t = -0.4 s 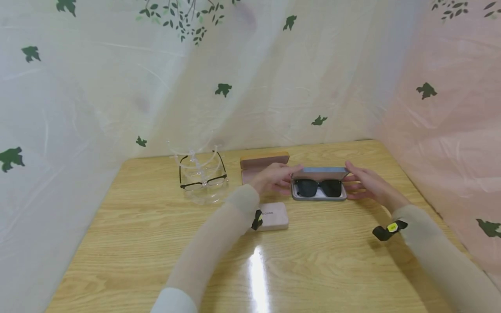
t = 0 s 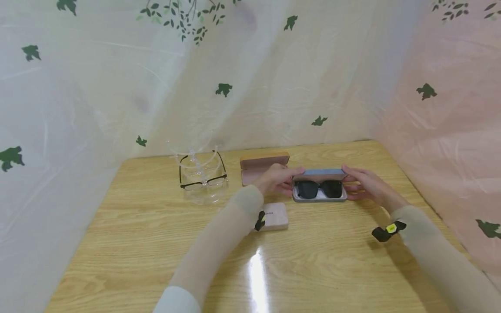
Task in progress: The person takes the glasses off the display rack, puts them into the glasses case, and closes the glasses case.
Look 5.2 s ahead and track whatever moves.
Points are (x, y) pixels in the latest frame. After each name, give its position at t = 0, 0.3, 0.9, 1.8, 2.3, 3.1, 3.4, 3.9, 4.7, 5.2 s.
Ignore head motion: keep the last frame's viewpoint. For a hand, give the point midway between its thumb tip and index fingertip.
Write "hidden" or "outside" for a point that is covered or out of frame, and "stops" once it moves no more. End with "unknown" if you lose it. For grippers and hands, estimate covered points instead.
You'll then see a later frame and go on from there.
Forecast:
left hand: (297, 170) (298, 171) (299, 185) (296, 181) (263, 160) (178, 176) (174, 174) (180, 175) (181, 178) (183, 179)
right hand: (343, 171) (343, 172) (342, 178) (342, 178) (318, 171) (250, 173) (236, 170) (225, 173) stops

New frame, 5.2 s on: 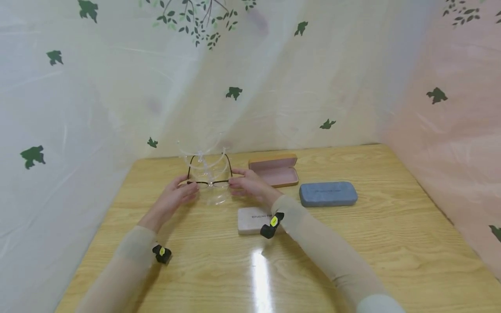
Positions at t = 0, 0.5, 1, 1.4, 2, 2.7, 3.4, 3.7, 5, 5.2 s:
black half-rim eyeglasses: (211, 183) (212, 184) (218, 196) (226, 202) (251, 205) (269, 193) (268, 192) (267, 192) (273, 186) (273, 187)
left hand: (194, 180) (193, 181) (199, 200) (207, 209) (230, 201) (245, 185) (246, 185) (249, 186) (258, 185) (258, 185)
right hand: (231, 176) (233, 173) (239, 176) (248, 182) (274, 186) (295, 179) stops

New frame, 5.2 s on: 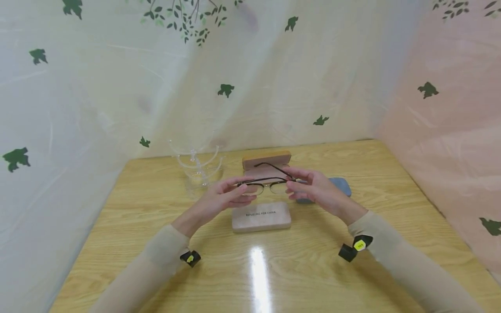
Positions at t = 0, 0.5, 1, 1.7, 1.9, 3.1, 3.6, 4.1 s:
black half-rim eyeglasses: (266, 184) (266, 186) (265, 187) (264, 189) (267, 185) (271, 167) (269, 170) (268, 172)
left hand: (251, 184) (251, 184) (249, 186) (247, 192) (249, 188) (253, 170) stops
right hand: (285, 177) (284, 183) (283, 186) (281, 185) (283, 181) (289, 164) stops

